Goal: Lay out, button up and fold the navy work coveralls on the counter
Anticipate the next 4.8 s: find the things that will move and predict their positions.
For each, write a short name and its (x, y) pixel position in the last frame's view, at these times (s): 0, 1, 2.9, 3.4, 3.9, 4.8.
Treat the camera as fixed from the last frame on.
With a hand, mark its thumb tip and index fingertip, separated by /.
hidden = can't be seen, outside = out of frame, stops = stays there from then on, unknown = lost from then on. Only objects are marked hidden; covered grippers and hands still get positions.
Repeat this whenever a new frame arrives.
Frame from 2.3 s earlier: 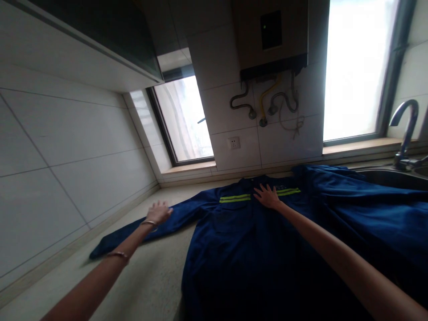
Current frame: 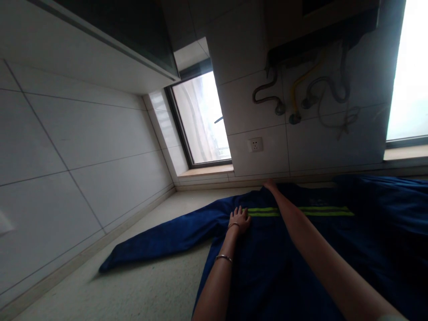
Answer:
navy work coverall jacket with yellow stripes: (294, 267) (292, 267) (315, 316) (312, 307) outside outside
right hand: (262, 181)/(265, 181) (246, 198)/(246, 193) unknown

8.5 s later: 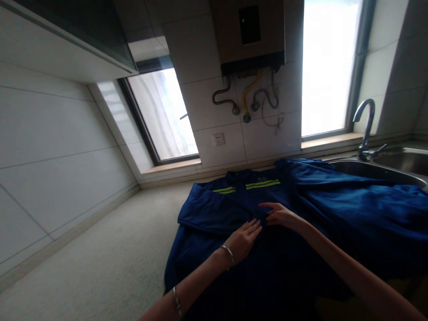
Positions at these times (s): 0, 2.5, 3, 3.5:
left hand: (252, 239)/(264, 229) (217, 212)/(216, 204) stops
right hand: (268, 219)/(260, 206) (323, 177)/(323, 173) (369, 176)/(364, 177) unknown

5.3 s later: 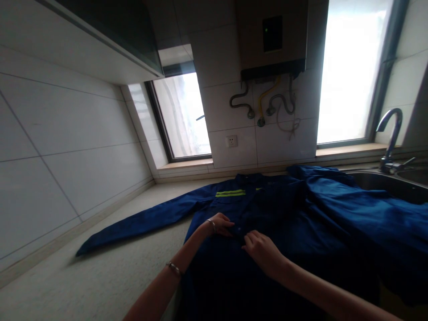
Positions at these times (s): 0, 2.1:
left hand: (235, 224)/(231, 224) (207, 220)/(210, 213)
right hand: (246, 246)/(247, 247) (273, 229)/(253, 212)

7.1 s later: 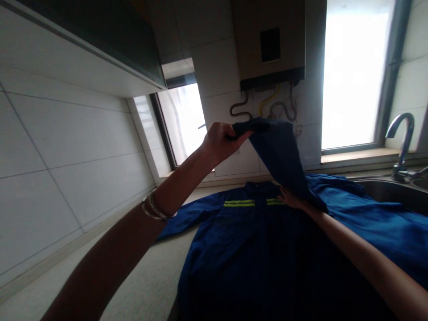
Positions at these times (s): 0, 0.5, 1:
left hand: (233, 137)/(240, 134) (189, 249)/(198, 241) (203, 247)/(201, 255)

